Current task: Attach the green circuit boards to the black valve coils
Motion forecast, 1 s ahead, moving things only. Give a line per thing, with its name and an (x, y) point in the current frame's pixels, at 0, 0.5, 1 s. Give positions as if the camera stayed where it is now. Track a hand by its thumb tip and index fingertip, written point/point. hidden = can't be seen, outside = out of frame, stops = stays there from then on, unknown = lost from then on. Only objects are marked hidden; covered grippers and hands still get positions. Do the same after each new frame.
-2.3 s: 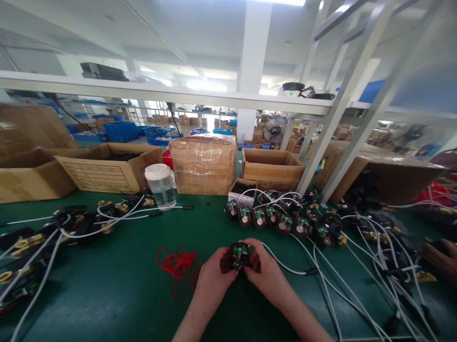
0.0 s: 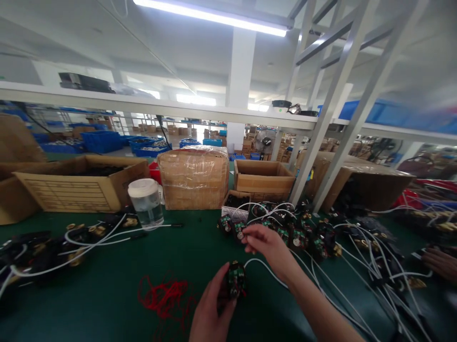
small black plastic part: (243, 234) (256, 283) (260, 284)
right hand: (245, 235)/(241, 232) (256, 289)/(253, 280) (263, 287)/(261, 281)

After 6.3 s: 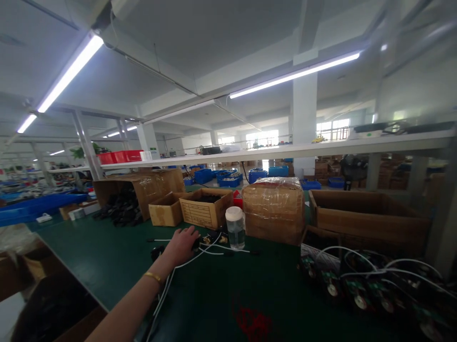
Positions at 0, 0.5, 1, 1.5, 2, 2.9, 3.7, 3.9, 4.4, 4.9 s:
black valve assembly with green circuit board, gauge and white cable: (190, 243) (172, 202) outside outside outside outside stops
left hand: (197, 247)/(199, 238) (171, 208)/(177, 197) (276, 321)/outside outside outside outside outside outside outside outside

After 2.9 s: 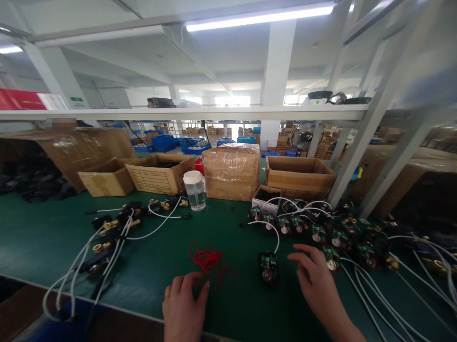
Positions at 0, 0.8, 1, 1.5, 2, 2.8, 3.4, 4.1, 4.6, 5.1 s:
thin red wire: hidden (237, 280) (253, 274) (265, 278) (264, 285) (270, 295) (253, 309) (261, 310) (273, 293) (274, 278)
left hand: (202, 281)/(201, 278) (229, 264)/(226, 269) (244, 266)/(238, 266) (254, 281)/(249, 273) (250, 264)/(262, 279) (248, 263)/(258, 274) (245, 280)/(269, 284) (249, 282)/(279, 281) (273, 299)/(272, 297) (269, 278)/(265, 266)
right hand: (301, 267)/(289, 259) (270, 274)/(259, 265) (263, 274)/(250, 272) (272, 277)/(264, 270) (271, 288)/(268, 287) (268, 301)/(270, 301) (267, 292)/(258, 284) (274, 306)/(270, 314) (285, 294)/(280, 298) (282, 270)/(279, 274)

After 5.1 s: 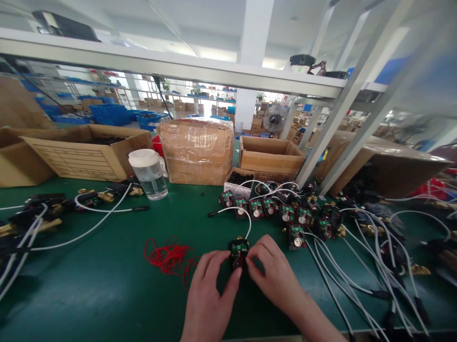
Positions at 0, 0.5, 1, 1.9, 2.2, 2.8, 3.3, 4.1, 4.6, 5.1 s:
thin red wire: (244, 268) (241, 315) (243, 310) (242, 269) (242, 264) (243, 264) (243, 264) (244, 263) stops
left hand: (239, 270)/(236, 257) (231, 269)/(247, 242) (239, 265)/(247, 244) (234, 268)/(237, 272) (231, 257)/(236, 260) (228, 248)/(233, 251) (228, 247)/(232, 246) stops
right hand: (253, 258)/(250, 263) (257, 305)/(254, 317) (259, 303)/(255, 313) (255, 265)/(251, 270) (252, 252)/(248, 257) (246, 244)/(244, 249) (244, 244)/(244, 251) (249, 238)/(246, 242) (241, 245)/(238, 239) (246, 241)/(244, 243)

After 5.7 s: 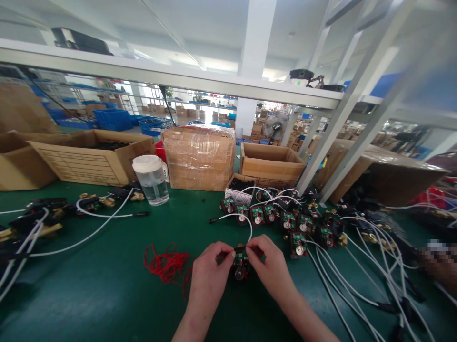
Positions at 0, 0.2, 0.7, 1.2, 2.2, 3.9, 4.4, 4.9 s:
small black plastic part: hidden hidden hidden hidden hidden hidden (248, 184) (265, 270)
left hand: (232, 252)/(234, 256) (232, 253)/(234, 254) (228, 261)/(233, 251) (228, 272)/(231, 252) (235, 280)/(234, 256) stops
right hand: (250, 249)/(248, 253) (252, 248)/(248, 249) (253, 257)/(247, 250) (256, 272)/(248, 261) (252, 280)/(248, 261) unknown

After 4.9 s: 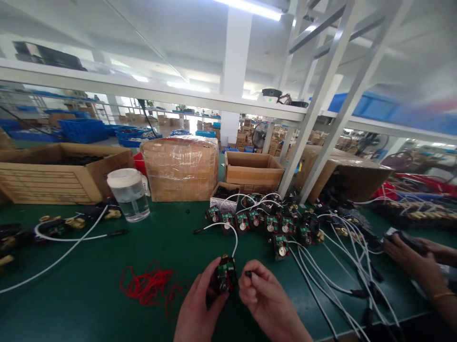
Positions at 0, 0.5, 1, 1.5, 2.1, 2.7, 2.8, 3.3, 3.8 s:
black valve assembly with green circuit board, gauge and white cable: (226, 275) (227, 274) (226, 275) (225, 274) (224, 276) (233, 271) (238, 268) (268, 241) (264, 238)
small black plastic part: (248, 275) (243, 276) (235, 279) (230, 278) (229, 277) hidden hidden hidden hidden
left hand: (220, 292)/(219, 262) (220, 293)/(219, 262) (219, 295)/(220, 262) (218, 296)/(221, 263) (219, 295)/(221, 262) (222, 288)/(223, 261) (229, 282)/(230, 255) (264, 256)/(264, 229) (203, 275)/(205, 258)
right hand: (253, 277)/(248, 270) (242, 277)/(243, 275) (234, 279)/(238, 282) (232, 279)/(232, 285) (235, 276)/(234, 280) (248, 260)/(236, 260) (255, 262)/(243, 259) (275, 275)/(270, 268) (260, 256)/(256, 247)

